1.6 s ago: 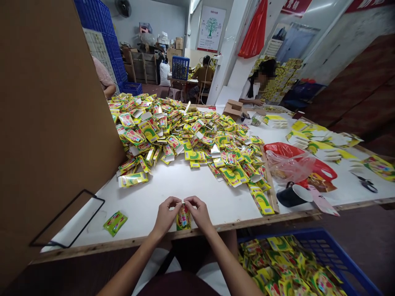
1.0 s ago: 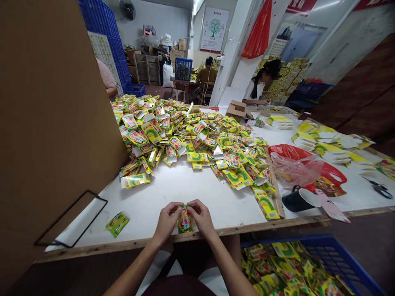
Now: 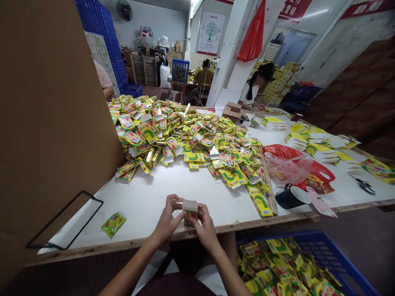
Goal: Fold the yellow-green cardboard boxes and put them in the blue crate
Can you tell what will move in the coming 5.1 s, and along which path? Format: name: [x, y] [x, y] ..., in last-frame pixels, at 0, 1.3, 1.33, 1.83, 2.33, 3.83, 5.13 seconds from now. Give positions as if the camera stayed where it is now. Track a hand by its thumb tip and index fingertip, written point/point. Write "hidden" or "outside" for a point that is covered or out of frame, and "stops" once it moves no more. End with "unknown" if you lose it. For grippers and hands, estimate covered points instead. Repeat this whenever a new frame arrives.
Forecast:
yellow-green cardboard box: [190, 214] [193, 218] [193, 218] [202, 215] hidden hidden hidden
yellow-green cardboard box: hidden hidden hidden hidden [164, 165] [182, 216] [181, 217]
left hand: [185, 211]/[181, 200] [191, 206]/[192, 205] [191, 206]/[192, 204] [186, 201]/[188, 195] [167, 170]/[164, 165] [180, 213]/[177, 203] [180, 205]/[183, 203]
right hand: [192, 216]/[193, 208] [196, 205]/[194, 204] [196, 204]/[194, 204] [213, 208]/[210, 208] unknown

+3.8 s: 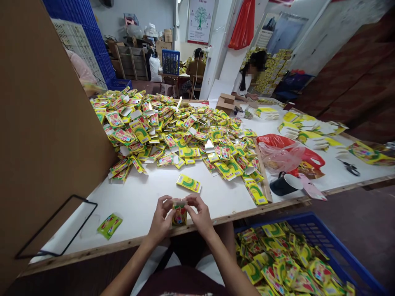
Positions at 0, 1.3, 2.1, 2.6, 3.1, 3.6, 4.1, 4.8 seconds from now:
yellow-green cardboard box: [189, 183] [189, 183] [200, 182] [195, 209] [193, 213] [192, 211] [191, 212] [270, 220]
left hand: [176, 210]/[173, 200] [176, 202]/[179, 199] [202, 187]/[201, 182] [192, 205]/[190, 200] [190, 204]/[191, 201] [189, 202]/[190, 198] [186, 201]/[189, 199] [173, 180]/[174, 173]
right hand: [186, 206]/[186, 199] [183, 199]/[181, 200] [262, 228]/[257, 226] [201, 205]/[198, 198] [194, 202]/[192, 200] [193, 196]/[191, 196] [192, 197]/[189, 199] [278, 217]/[274, 212]

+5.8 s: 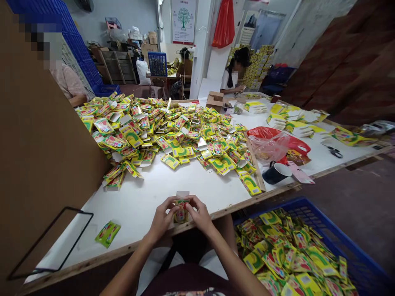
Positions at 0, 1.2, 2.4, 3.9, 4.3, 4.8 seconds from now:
yellow-green cardboard box: hidden hidden [118, 179] [124, 191] [176, 210] [175, 215]
left hand: [177, 207]/[179, 199] [174, 205]/[177, 201] [176, 202]/[178, 198] [125, 189]/[112, 186] [175, 209]/[172, 197] [174, 204]/[175, 203]
right hand: [188, 205]/[186, 200] [177, 201]/[176, 202] [183, 196]/[181, 197] [263, 205]/[264, 203] [184, 204]/[181, 199] [178, 202]/[176, 203]

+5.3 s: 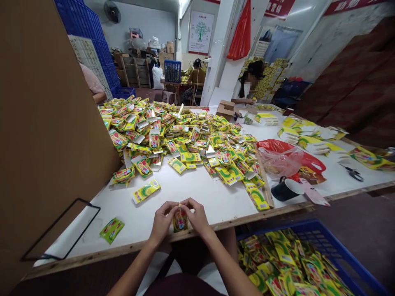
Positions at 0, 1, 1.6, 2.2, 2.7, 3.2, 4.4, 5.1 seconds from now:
yellow-green cardboard box: [146, 191] [185, 214] [181, 219] [181, 217] [181, 215] hidden hidden hidden
yellow-green cardboard box: [124, 175] [124, 175] [124, 175] [124, 175] [124, 175] [130, 172] [183, 216] [185, 216]
left hand: [178, 207]/[180, 205] [180, 206]/[175, 196] [179, 206]/[180, 202] [179, 203]/[180, 202] [179, 207]/[182, 205] [129, 178]/[124, 171] [180, 206]/[182, 203] [182, 204]/[184, 204]
right hand: [183, 205]/[180, 206] [189, 212]/[188, 204] [186, 203]/[184, 201] [183, 200]/[182, 203] [183, 204]/[181, 205] unknown

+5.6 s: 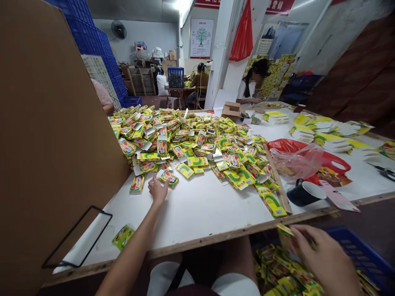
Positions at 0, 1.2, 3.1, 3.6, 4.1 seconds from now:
yellow-green cardboard box: [168, 178] [193, 226] hidden hidden hidden
left hand: [170, 180]/[162, 177] [191, 215]/[192, 212] [153, 131]/[140, 129] [158, 131]/[149, 128] [188, 161]/[186, 154]
right hand: [287, 230]/[285, 228] [195, 212]/[193, 211] unknown

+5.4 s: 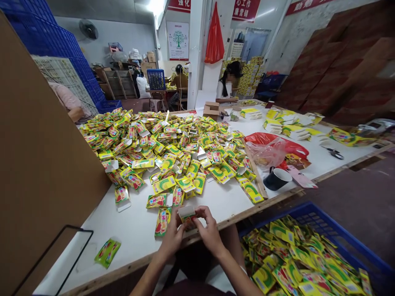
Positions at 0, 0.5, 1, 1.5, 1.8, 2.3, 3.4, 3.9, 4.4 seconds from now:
yellow-green cardboard box: [163, 222] [163, 222] [163, 222] [163, 222] [163, 222] [166, 219] [185, 223] stops
left hand: [186, 221]/[184, 208] [183, 231]/[184, 221] [183, 215]/[184, 209] [183, 211]/[185, 209] [184, 215]/[187, 211] [166, 225]/[162, 220] [182, 219]/[181, 211] [179, 214]/[181, 209] [179, 209]/[182, 209]
right hand: [197, 219]/[196, 212] [201, 229]/[198, 223] [192, 206]/[188, 205] [188, 208]/[186, 209] [187, 212]/[185, 211] [248, 218]/[247, 218] [192, 217]/[189, 210] [187, 209]/[183, 207] [185, 206]/[184, 209]

